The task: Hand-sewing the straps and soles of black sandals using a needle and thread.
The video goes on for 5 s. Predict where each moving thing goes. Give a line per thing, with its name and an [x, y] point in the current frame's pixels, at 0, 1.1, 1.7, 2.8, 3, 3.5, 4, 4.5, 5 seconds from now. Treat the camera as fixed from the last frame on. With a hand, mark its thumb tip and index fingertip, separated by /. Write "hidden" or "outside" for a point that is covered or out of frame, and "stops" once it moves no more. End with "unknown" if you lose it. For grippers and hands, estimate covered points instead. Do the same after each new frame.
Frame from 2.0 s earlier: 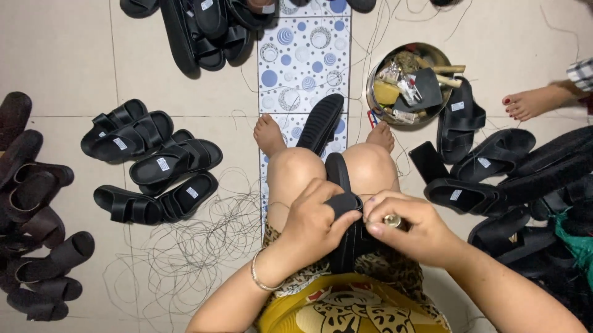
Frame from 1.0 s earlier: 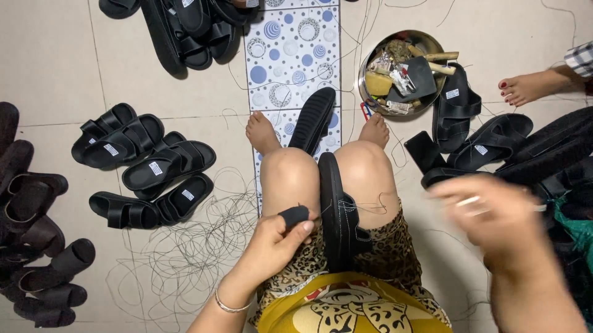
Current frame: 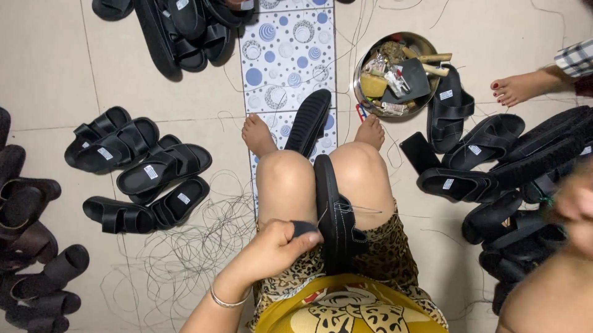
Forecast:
wooden-handled sewing awl: hidden [428, 191] hidden hidden [411, 123] [422, 139] [416, 186] hidden hidden
red-handled thread snips: [397, 80] [397, 80] [397, 80] [409, 87] [420, 87] [425, 91] [389, 175] [345, 177] [338, 176]
length of dark sewing thread: [361, 210] [323, 192] [281, 176] [281, 176] [281, 176] [314, 169] [354, 160] [317, 165] [315, 178]
left hand: [316, 239]/[300, 259] [239, 120]/[249, 131] [301, 205]/[267, 176] [263, 211]/[261, 205] [295, 200]/[260, 176] [294, 148]/[281, 151] [346, 189]/[331, 169] [315, 173]/[319, 180] [307, 174]/[313, 183]
right hand: [565, 213]/[576, 206] [413, 162]/[405, 170] [409, 88]/[407, 90] [404, 95]/[410, 99] [412, 96]/[408, 98] [423, 99]/[419, 82] [388, 186]/[384, 171] [342, 183]/[347, 166] [341, 181]/[348, 173]

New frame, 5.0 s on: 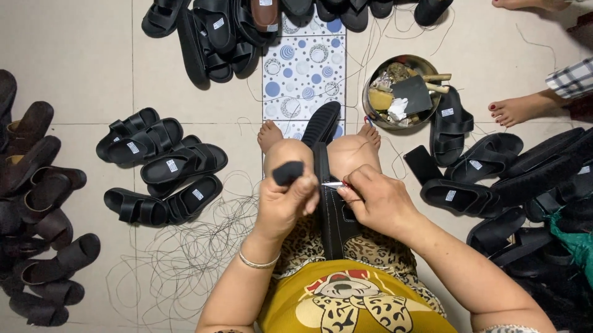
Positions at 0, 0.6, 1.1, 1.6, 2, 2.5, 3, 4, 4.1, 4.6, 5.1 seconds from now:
black sandal with white stitching: [332, 203] [331, 202] [332, 202] [331, 198] [331, 198] [335, 195] [296, 148] [332, 180] [332, 180] [340, 181] [335, 177]
wooden-handled sewing awl: hidden [381, 193] [382, 193] [401, 196] [416, 197] [433, 199] [402, 164] [409, 221] [396, 239] [382, 245] [382, 244]
red-handled thread snips: [339, 185] [359, 177] [360, 176] [343, 177] [347, 175] [428, 161] [401, 142] [391, 111] stops
length of dark sewing thread: [317, 183] [300, 190] [288, 178] [319, 185] [305, 182] hidden hidden [290, 203] [301, 203] [297, 212] [290, 213]
left hand: [309, 175]/[314, 184] [334, 205]/[306, 211] [336, 201]/[302, 217] [312, 186]/[313, 191] [282, 175]/[286, 191] [340, 136]/[329, 143] [282, 201]/[265, 166] [283, 213]/[278, 191] [317, 227]/[308, 228] [343, 253]/[330, 196] [341, 256]/[325, 193]
right hand: [342, 191]/[349, 185] [354, 185]/[359, 172] [357, 183]/[361, 172] [351, 180]/[355, 166] [366, 179]/[367, 169] [437, 157]/[425, 158] [407, 136]/[399, 137] [402, 210]/[388, 189] [383, 242]/[363, 222] [381, 249]/[356, 232] [380, 247]/[357, 232]

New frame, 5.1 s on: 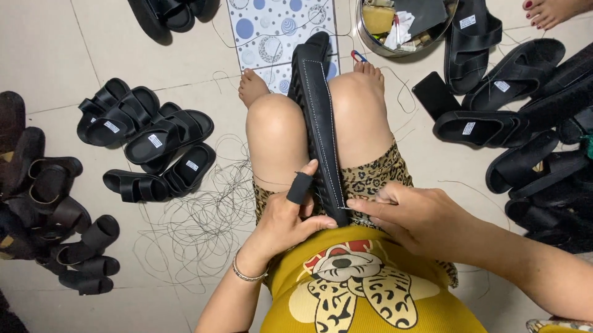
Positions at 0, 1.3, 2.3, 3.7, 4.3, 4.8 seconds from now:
wooden-handled sewing awl: [382, 213] [374, 211] [362, 208] [467, 186] hidden hidden
length of dark sewing thread: [278, 183] [276, 190] [294, 203] [316, 191] [324, 189] [321, 192]
left hand: [336, 227]/[313, 159] [341, 222]/[313, 163] [271, 221]/[272, 218] [168, 197]/[164, 183] [179, 192]/[176, 184] [126, 192]/[113, 178]
right hand: [380, 215]/[352, 202] [367, 234]/[349, 204] [588, 86]/[535, 131] [441, 197]/[441, 205] [467, 185]/[474, 193] [581, 123]/[582, 106]

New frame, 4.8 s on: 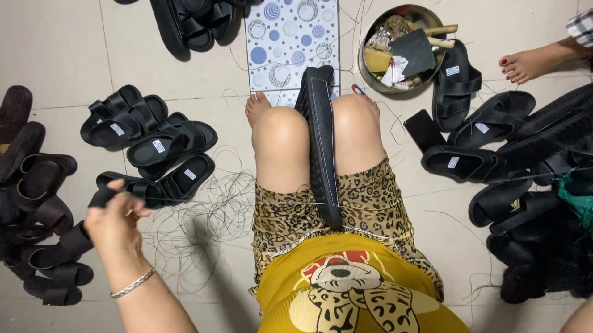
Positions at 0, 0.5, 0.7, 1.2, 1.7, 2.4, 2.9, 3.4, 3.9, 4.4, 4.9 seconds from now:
wooden-handled sewing awl: hidden [376, 211] [374, 209] [374, 210] [375, 213] [352, 210] [352, 208] [396, 211] [385, 212] [384, 212] [462, 146]
length of dark sewing thread: [322, 203] [318, 207] [317, 207] [322, 209] [323, 211] [315, 211] [317, 207] [344, 209] [337, 212] [345, 210] [351, 192]
left hand: [126, 195]/[115, 180] [333, 227]/[321, 163] [334, 228]/[322, 165] [334, 228]/[322, 168] [334, 229]/[322, 172] [339, 225]/[320, 169] [312, 211]/[316, 202] [284, 192]/[278, 176] [350, 247]/[345, 247] [352, 251]/[331, 261] [311, 205]/[311, 180]
right hand: [549, 153]/[549, 139] [374, 216]/[352, 200] [376, 213]/[348, 196] [391, 222]/[353, 205] [390, 226]/[354, 208] [340, 214]/[348, 210] [348, 217]/[343, 197] [390, 221]/[372, 210] [364, 218]/[364, 224] [374, 205]/[376, 221] [446, 128]/[450, 130]

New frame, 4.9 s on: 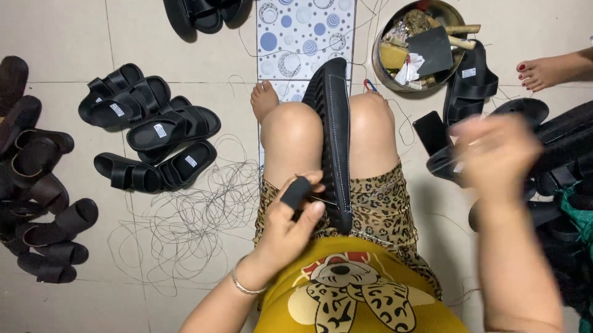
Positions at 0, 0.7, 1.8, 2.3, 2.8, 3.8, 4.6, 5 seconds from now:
wooden-handled sewing awl: [482, 148] [392, 234] [378, 214] [366, 208] [369, 209] [397, 213] [365, 226] [370, 218]
length of dark sewing thread: [361, 190] [309, 191] [324, 209] [322, 210] [329, 205] [356, 225] [339, 217] [330, 209]
left hand: [323, 204]/[323, 177] [224, 123]/[243, 113] [339, 233]/[326, 166] [341, 221]/[327, 165] [324, 208]/[327, 197] [366, 254]/[361, 253] [339, 253]/[339, 253] [220, 185]/[216, 182]
right hand: [464, 128]/[469, 130] [375, 258]/[365, 250] [385, 222]/[353, 206] [364, 213]/[358, 200] [361, 211]/[348, 189] [371, 221]/[377, 225] [348, 227]/[340, 223] unknown

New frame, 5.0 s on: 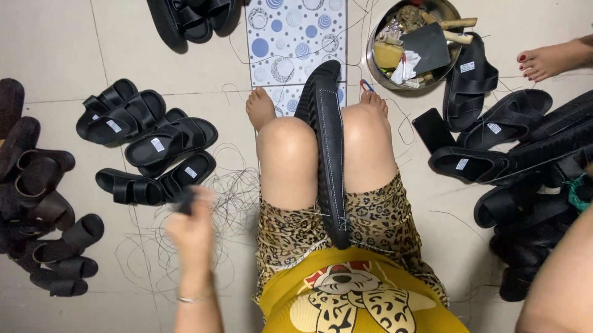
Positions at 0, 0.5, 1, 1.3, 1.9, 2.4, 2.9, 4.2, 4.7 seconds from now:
wooden-handled sewing awl: [369, 229] [376, 218] [396, 205] [450, 171] [378, 221] [370, 209] [452, 212] [399, 220] [361, 220]
length of dark sewing thread: [329, 217] [349, 225] [360, 213] [337, 213] [326, 217] [326, 211] [357, 213] [352, 214] [331, 217]
left hand: [217, 197]/[213, 194] [347, 286]/[349, 254] [328, 262]/[311, 278] [224, 204]/[216, 193] [336, 238]/[329, 179] [329, 230]/[323, 205] [308, 209]/[311, 210] [326, 216]/[323, 184] [344, 253]/[333, 253]

